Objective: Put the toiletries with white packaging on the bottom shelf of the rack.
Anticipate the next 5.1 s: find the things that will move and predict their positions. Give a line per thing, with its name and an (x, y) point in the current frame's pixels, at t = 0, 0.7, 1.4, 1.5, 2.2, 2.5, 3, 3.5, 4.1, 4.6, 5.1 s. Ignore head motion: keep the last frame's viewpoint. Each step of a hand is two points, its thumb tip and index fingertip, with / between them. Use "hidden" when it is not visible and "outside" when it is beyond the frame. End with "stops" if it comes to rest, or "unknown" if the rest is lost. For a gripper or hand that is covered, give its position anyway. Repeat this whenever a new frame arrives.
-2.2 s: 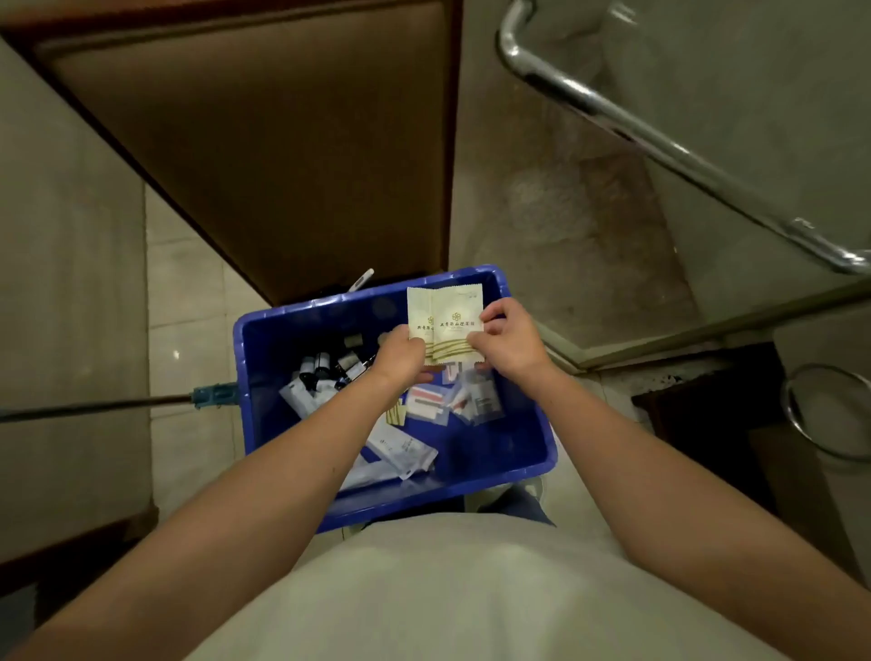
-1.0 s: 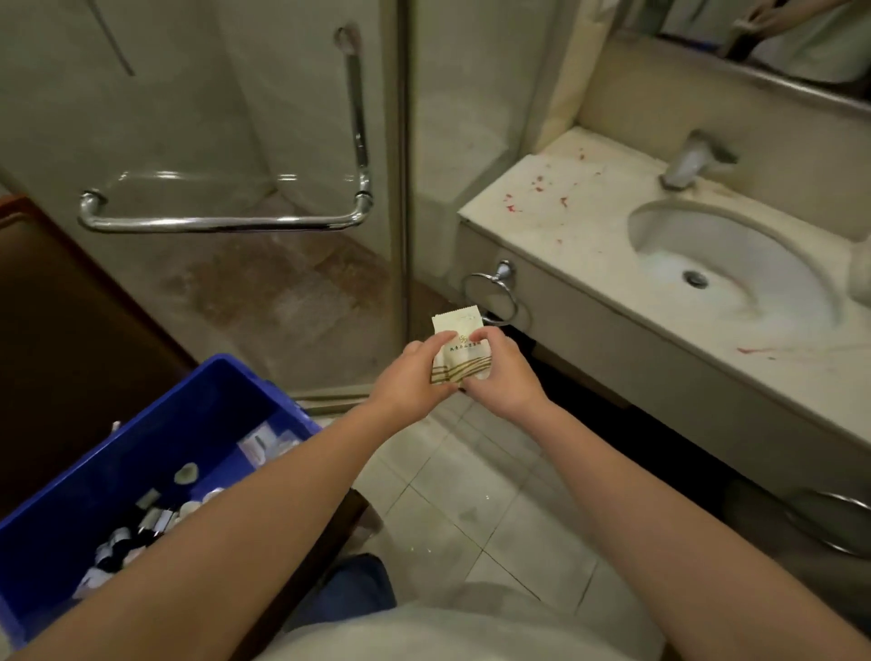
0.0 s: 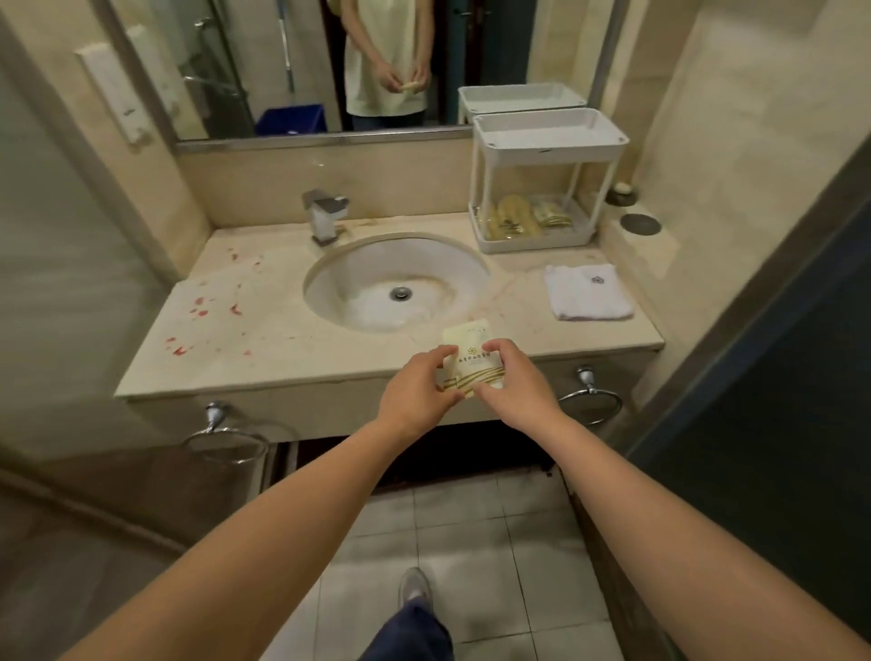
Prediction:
cream sachets with gold stripes: (471, 357) (514, 273) (553, 220) (552, 217) (542, 209) (544, 206) (548, 204) (548, 204) (548, 204) hidden hidden
left hand: (464, 389)/(455, 342) (502, 293)/(503, 262) (545, 230)/(540, 216) (543, 224)/(538, 212) (528, 224)/(526, 208) (534, 217)/(532, 202) (531, 230)/(527, 211) (499, 252)/(490, 230) (417, 285)/(397, 263) (371, 376)/(341, 351) (306, 574)/(247, 560)
right hand: (477, 382)/(483, 347) (515, 293)/(527, 268) (555, 233)/(558, 217) (554, 228)/(556, 213) (546, 217)/(547, 204) (548, 215)/(553, 201) (545, 223)/(545, 207) (516, 250)/(508, 232) (441, 280)/(421, 262) (402, 347)/(370, 330) (331, 511)/(284, 502)

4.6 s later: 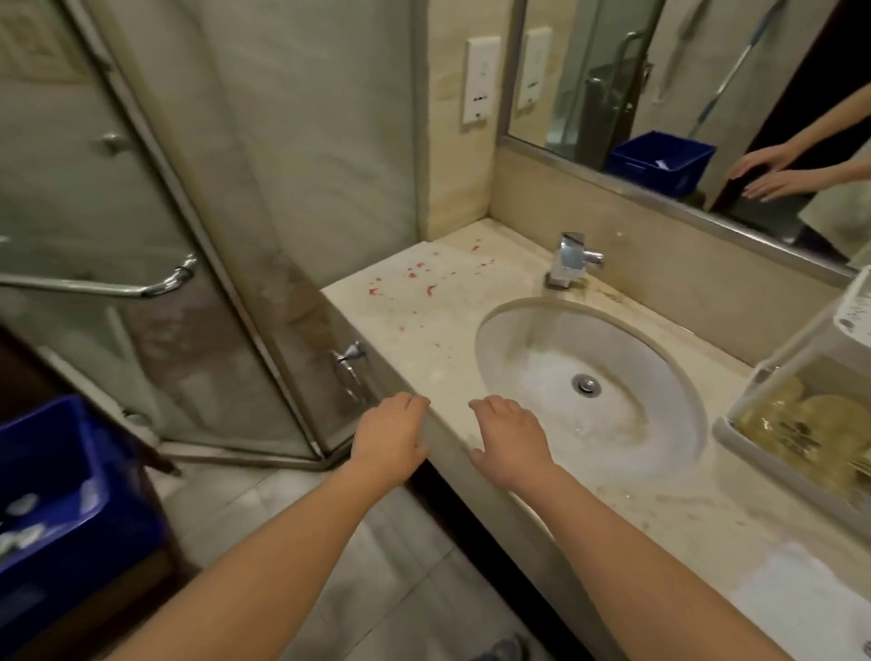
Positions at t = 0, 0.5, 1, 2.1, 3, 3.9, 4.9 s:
small translucent white vanity kit packets: hidden hidden hidden (119, 509) (119, 509) (115, 516) (97, 523)
left hand: (425, 440)/(427, 394) (218, 525)/(209, 470) (61, 589)/(33, 532) outside (24, 524)/(29, 506) (78, 524)/(91, 512) (53, 523)/(50, 525)
right hand: (476, 445)/(470, 401) (273, 506)/(264, 461) (115, 542)/(88, 496) (17, 467)/outside (68, 504)/(79, 482) (117, 483)/(112, 482) (114, 506)/(107, 494)

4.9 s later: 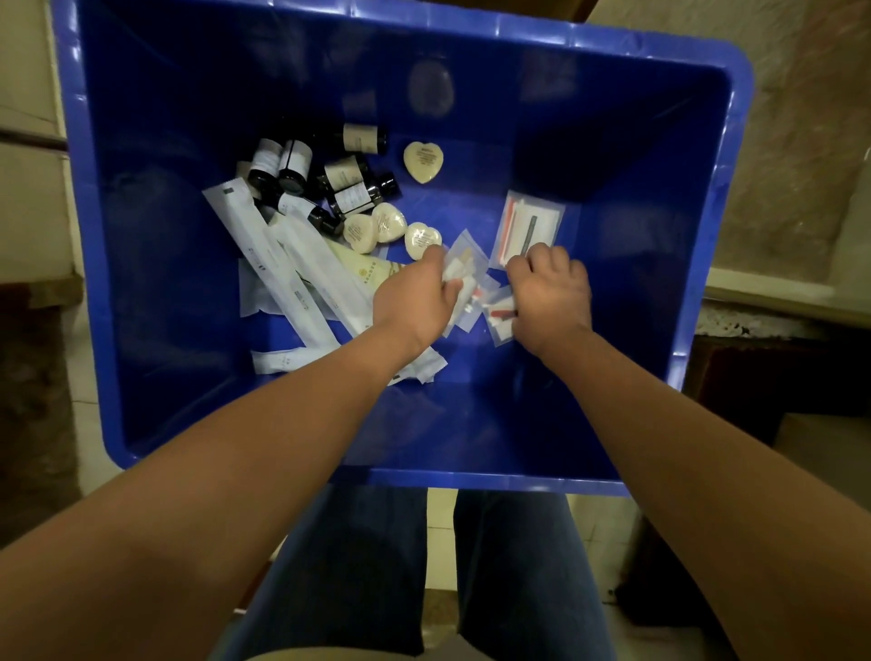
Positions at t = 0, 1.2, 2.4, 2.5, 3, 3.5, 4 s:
small translucent white vanity kit packets: (483, 294) (515, 305) outside outside outside outside outside
left hand: (454, 272)/(438, 254) (499, 311)/(486, 287) outside outside outside outside outside
right hand: (527, 311)/(519, 265) (552, 286)/(554, 191) outside outside outside outside outside

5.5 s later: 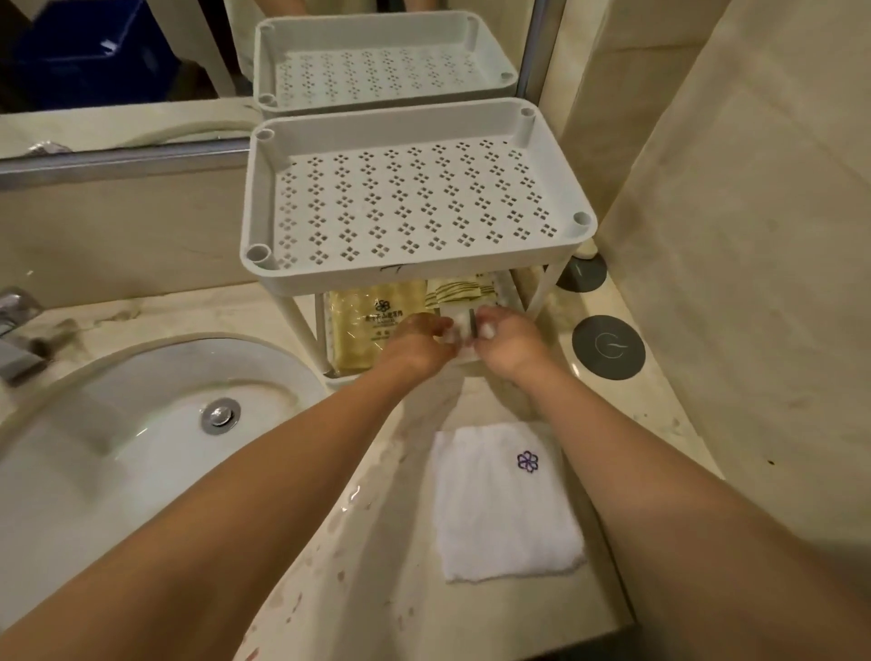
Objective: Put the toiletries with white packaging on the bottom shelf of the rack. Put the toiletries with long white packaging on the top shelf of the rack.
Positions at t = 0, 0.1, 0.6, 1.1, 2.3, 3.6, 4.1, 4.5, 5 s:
small translucent white vanity kit packets: (465, 327) (466, 324) (466, 325) (466, 327) (436, 368) hidden hidden hidden hidden
left hand: (459, 332)/(453, 322) (457, 337)/(451, 324) (452, 336)/(462, 341) (444, 344)/(450, 315) (66, 640)/(13, 596) unknown
right hand: (477, 332)/(469, 333) (477, 329)/(471, 332) (481, 323)/(477, 313) (478, 337)/(478, 312) (143, 584)/(99, 533) unknown

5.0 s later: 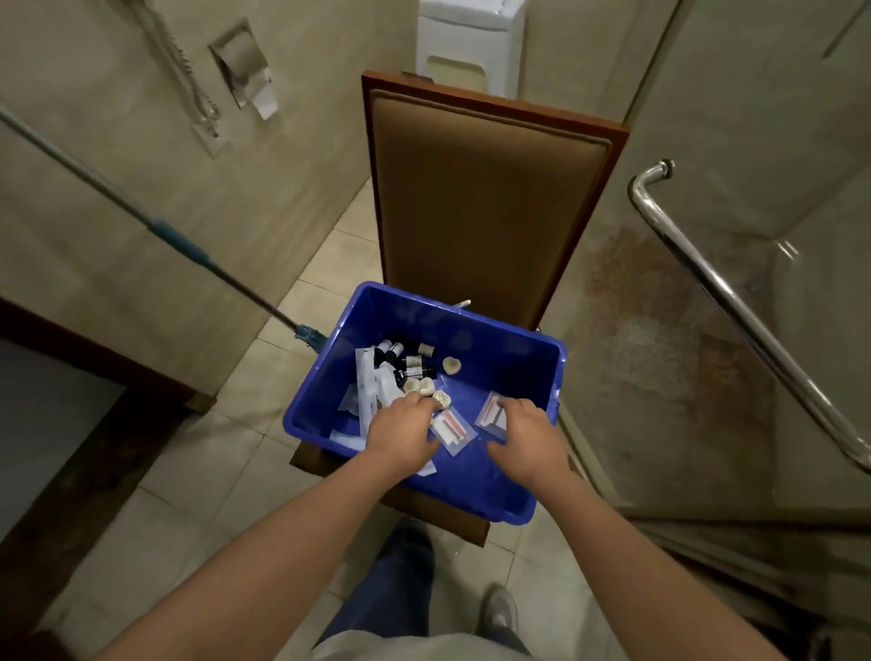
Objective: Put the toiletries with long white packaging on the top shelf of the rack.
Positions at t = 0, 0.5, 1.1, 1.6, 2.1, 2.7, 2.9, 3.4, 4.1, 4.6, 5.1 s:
small translucent white vanity kit packets: (493, 414) (493, 414) (494, 410) (492, 409) (474, 406) (466, 379) (477, 371) (526, 360) (684, 484) outside outside
left hand: (441, 432)/(441, 397) (444, 422)/(457, 399) (445, 425)/(463, 403) (443, 422)/(455, 409) (448, 411)/(451, 410) (434, 364)/(442, 363) (460, 357)/(467, 357) (518, 364)/(519, 349) (666, 476)/(671, 467) outside outside
right hand: (489, 439)/(499, 399) (486, 433)/(501, 409) (483, 416)/(520, 402) (483, 415)/(514, 409) (489, 412)/(490, 406) (493, 376)/(482, 377) (496, 366)/(488, 361) (540, 361)/(555, 339) (660, 510)/(710, 489) outside outside

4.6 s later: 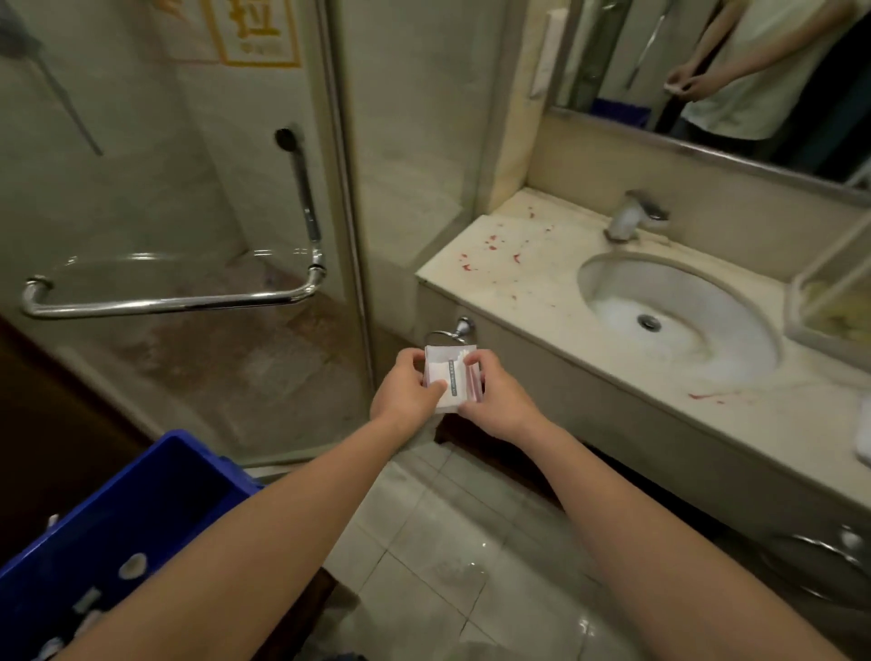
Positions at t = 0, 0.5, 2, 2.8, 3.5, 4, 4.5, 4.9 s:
small translucent white vanity kit packets: (452, 377) (658, 415) outside outside outside outside outside outside
left hand: (441, 380)/(429, 359) (644, 426)/(645, 389) outside outside outside outside outside (816, 349)/(816, 330)
right hand: (462, 404)/(464, 365) (674, 447)/(682, 405) outside outside outside outside outside (846, 360)/(837, 338)

